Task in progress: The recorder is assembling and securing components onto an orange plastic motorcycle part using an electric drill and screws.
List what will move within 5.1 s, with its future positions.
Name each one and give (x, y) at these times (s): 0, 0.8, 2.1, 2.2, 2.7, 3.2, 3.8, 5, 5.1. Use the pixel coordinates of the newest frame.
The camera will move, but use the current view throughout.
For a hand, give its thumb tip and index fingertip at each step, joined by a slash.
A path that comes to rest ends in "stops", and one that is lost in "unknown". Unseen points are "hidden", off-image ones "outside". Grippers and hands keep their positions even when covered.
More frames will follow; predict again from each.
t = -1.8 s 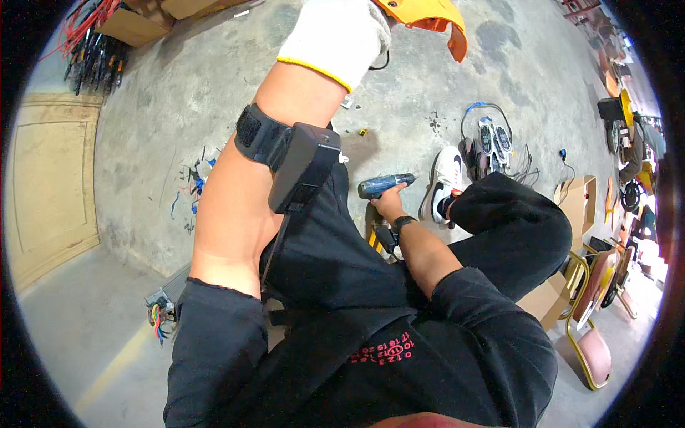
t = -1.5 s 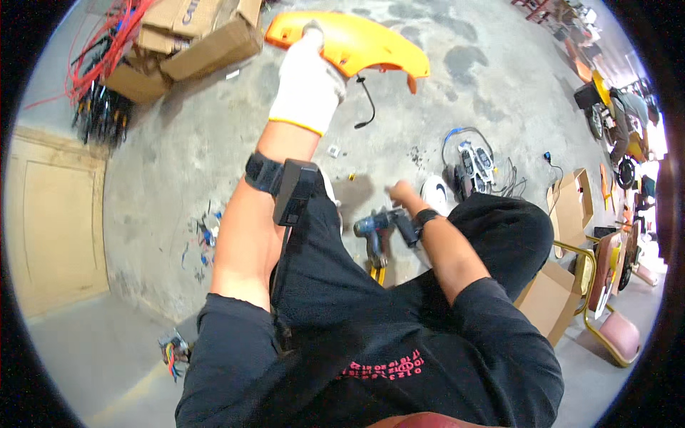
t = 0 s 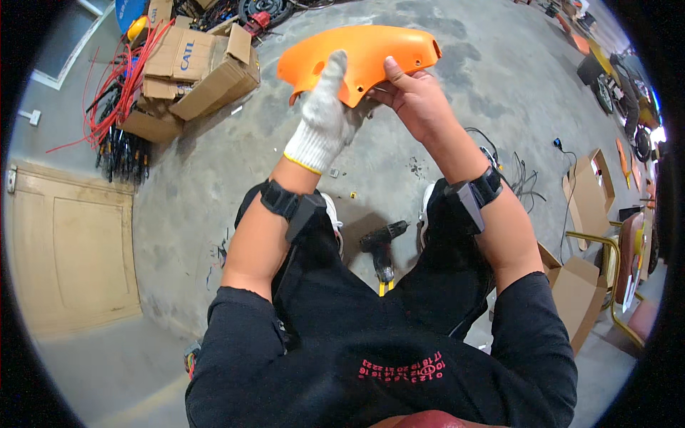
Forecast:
orange plastic motorcycle fairing: (359, 56) (238, 118) (219, 150) (220, 151) (220, 153) (212, 139) (287, 57) (374, 31) (374, 31)
small brass clip nut: (353, 195) (353, 195) hidden hidden hidden hidden (334, 92) (375, 67) (375, 67)
left hand: (337, 54)/(363, 51) (268, 69)/(283, 58) (234, 100)/(248, 93) (234, 98)/(248, 91) (237, 96)/(251, 89) (239, 92)/(254, 88) (268, 65)/(284, 56) (335, 50)/(363, 38) (336, 49)/(364, 37)
right hand: (393, 56)/(378, 53) (372, 88)/(364, 88) (357, 197)/(360, 198) (370, 190)/(370, 192) (368, 194)/(372, 201) (358, 199)/(364, 199) (354, 86)/(358, 95) (376, 73)/(366, 71) (376, 73)/(367, 72)

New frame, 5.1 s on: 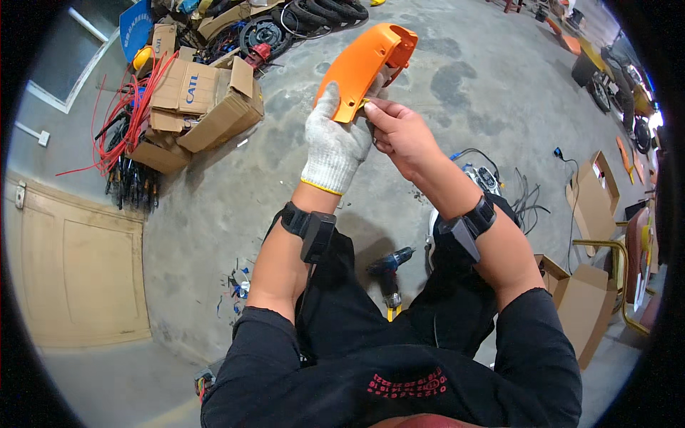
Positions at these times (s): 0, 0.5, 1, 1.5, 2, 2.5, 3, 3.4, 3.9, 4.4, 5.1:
orange plastic motorcycle fairing: (363, 64) (375, 67) (366, 77) (353, 71) (361, 69) (358, 69) (360, 67) (360, 68) (362, 67) (358, 67) (342, 78)
small brass clip nut: (363, 103) (372, 118) (372, 120) (359, 115) hidden hidden hidden hidden hidden hidden hidden
left hand: (328, 85)/(355, 71) (340, 85)/(361, 76) (350, 89)/(369, 78) (328, 87)/(350, 73) (343, 85)/(362, 72) (343, 86)/(357, 73) (352, 86)/(361, 77) (354, 87)/(362, 79) (349, 88)/(365, 79) (346, 88)/(361, 79) (346, 88)/(360, 83)
right hand: (368, 106)/(360, 105) (377, 107)/(372, 111) (378, 103)/(380, 109) (366, 126)/(370, 115) (371, 113)/(377, 102) (370, 117)/(377, 107) (370, 121)/(378, 113) (374, 122)/(381, 114) (370, 122)/(379, 113) (369, 122)/(374, 112) (402, 129)/(392, 118)

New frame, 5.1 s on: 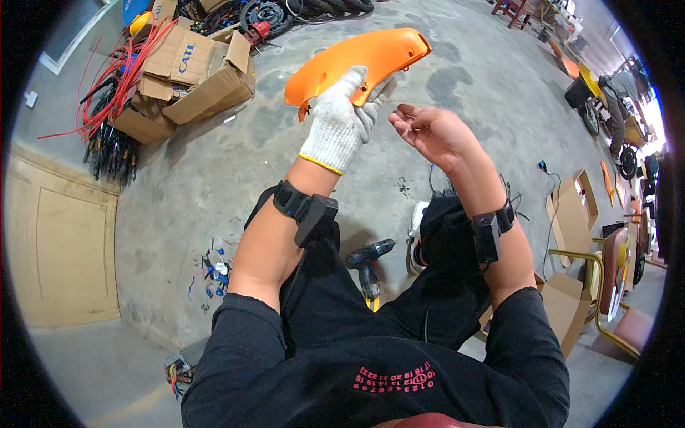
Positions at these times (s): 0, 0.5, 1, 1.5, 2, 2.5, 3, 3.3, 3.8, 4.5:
orange plastic motorcycle fairing: (356, 60) (354, 62) (356, 63) (366, 66) (377, 71) stops
small screw: hidden (407, 96) (409, 94) (378, 97) hidden hidden hidden hidden hidden hidden
left hand: (360, 70)/(372, 68) (350, 71)/(361, 69) (355, 75)/(365, 72) (370, 76)/(373, 74) (372, 81)/(375, 75) (357, 84)/(364, 80) (364, 84)/(368, 80) stops
right hand: (408, 118)/(396, 108) (415, 96)/(403, 93) (410, 94)/(398, 89) (387, 99)/(386, 91) (387, 108)/(381, 101) (379, 112)/(374, 103) (380, 116)/(380, 109) (379, 112)/(380, 106) (380, 111)/(383, 108) (379, 111)/(387, 108)

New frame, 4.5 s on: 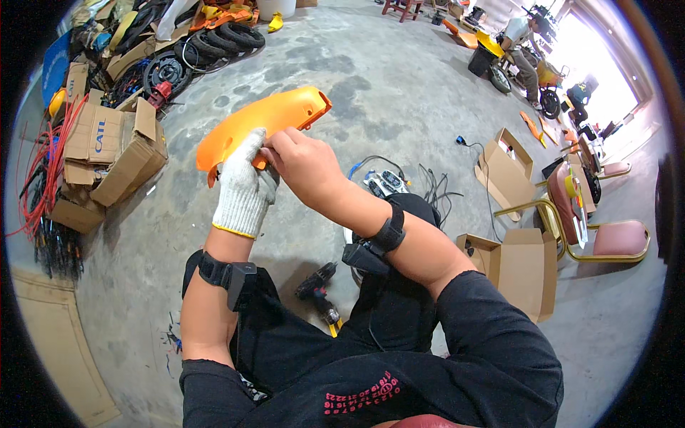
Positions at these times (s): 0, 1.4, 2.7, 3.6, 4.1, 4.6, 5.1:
orange plastic motorcycle fairing: (263, 118) (255, 131) (259, 132) (267, 131) (272, 128) stops
right hand: (269, 153)/(276, 148) (275, 155)/(282, 146) (278, 159)/(270, 146) (269, 163)/(263, 151) (266, 162)/(267, 148) (269, 161)/(271, 150) (271, 172)/(268, 161)

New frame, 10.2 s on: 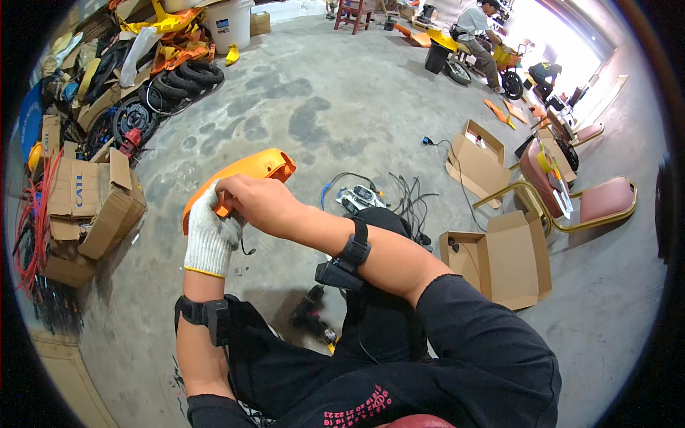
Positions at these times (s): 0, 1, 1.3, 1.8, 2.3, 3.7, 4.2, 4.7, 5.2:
right hand: (230, 204)/(223, 191) (227, 204)/(223, 194) (237, 201)/(237, 193) (237, 202)/(228, 186) (234, 204)/(231, 191) (227, 203)/(227, 195) stops

